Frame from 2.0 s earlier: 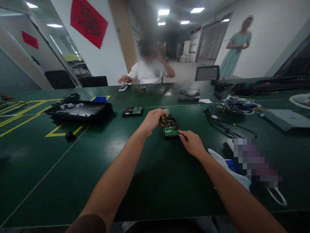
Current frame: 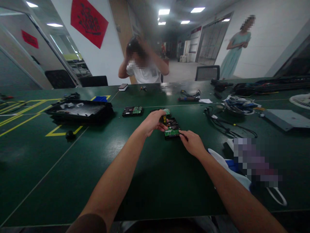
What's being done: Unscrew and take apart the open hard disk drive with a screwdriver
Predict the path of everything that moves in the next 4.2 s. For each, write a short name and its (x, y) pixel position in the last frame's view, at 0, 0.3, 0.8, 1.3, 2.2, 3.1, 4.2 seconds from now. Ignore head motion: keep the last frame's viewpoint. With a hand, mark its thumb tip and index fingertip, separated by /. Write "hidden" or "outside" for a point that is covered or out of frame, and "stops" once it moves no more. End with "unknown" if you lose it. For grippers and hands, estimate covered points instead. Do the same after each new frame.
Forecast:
left hand: (166, 112)/(168, 115) (165, 112)/(168, 117) (166, 111)/(168, 116) (167, 111)/(169, 116) (168, 113)/(171, 118) (168, 114)/(169, 120) (169, 121)/(168, 109)

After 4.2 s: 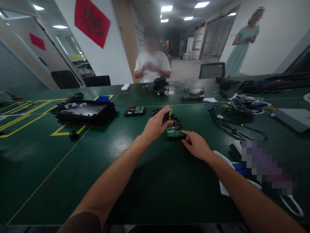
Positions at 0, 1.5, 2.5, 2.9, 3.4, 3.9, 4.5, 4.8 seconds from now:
left hand: (171, 121)/(171, 109) (167, 118)/(168, 109) (171, 121)/(167, 110) (166, 117)/(167, 110) (170, 118)/(164, 112) (167, 119)/(167, 109) (168, 118)/(170, 110) (168, 119)/(167, 108)

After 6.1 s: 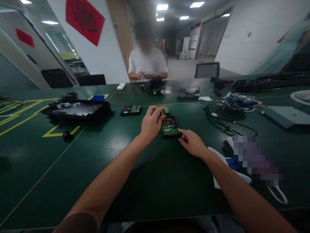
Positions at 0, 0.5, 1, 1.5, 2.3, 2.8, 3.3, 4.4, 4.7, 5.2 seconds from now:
left hand: (163, 115)/(165, 107) (166, 117)/(162, 109) (162, 114)/(159, 106) (163, 113)/(165, 108) (163, 114)/(164, 108) (166, 116)/(168, 110) (168, 117)/(164, 110) (163, 114)/(167, 108) stops

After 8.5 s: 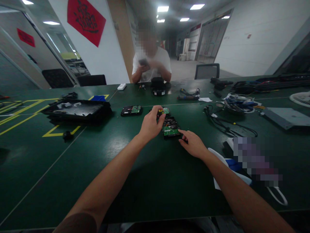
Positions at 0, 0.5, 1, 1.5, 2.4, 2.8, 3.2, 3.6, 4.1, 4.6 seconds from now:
yellow and black screwdriver: (160, 114) (159, 114) (161, 113) (161, 115) (162, 113) (162, 112) (161, 113) (164, 115) (163, 113) (166, 111)

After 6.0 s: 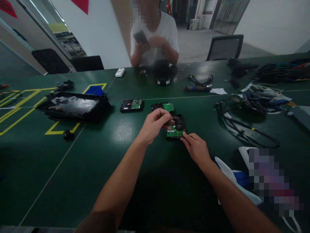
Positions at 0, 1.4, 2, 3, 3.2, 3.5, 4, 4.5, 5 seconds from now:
yellow and black screwdriver: (169, 121) (164, 117) (160, 116) (165, 119) (164, 119) (168, 119) (166, 120) stops
hard disk drive with green circuit board: (175, 127) (175, 125) (170, 123) (174, 127) stops
left hand: (170, 115)/(170, 117) (165, 110)/(168, 113) (162, 108)/(164, 111) (167, 111)/(170, 115) (167, 110)/(170, 114) (173, 111)/(174, 116) (171, 112)/(173, 115) (169, 112)/(173, 114) (168, 112)/(172, 116)
right hand: (183, 138)/(181, 132) (184, 138)/(181, 131) (177, 131)/(176, 128) (184, 138)/(181, 134) (185, 139)/(181, 135) (185, 139)/(183, 135) stops

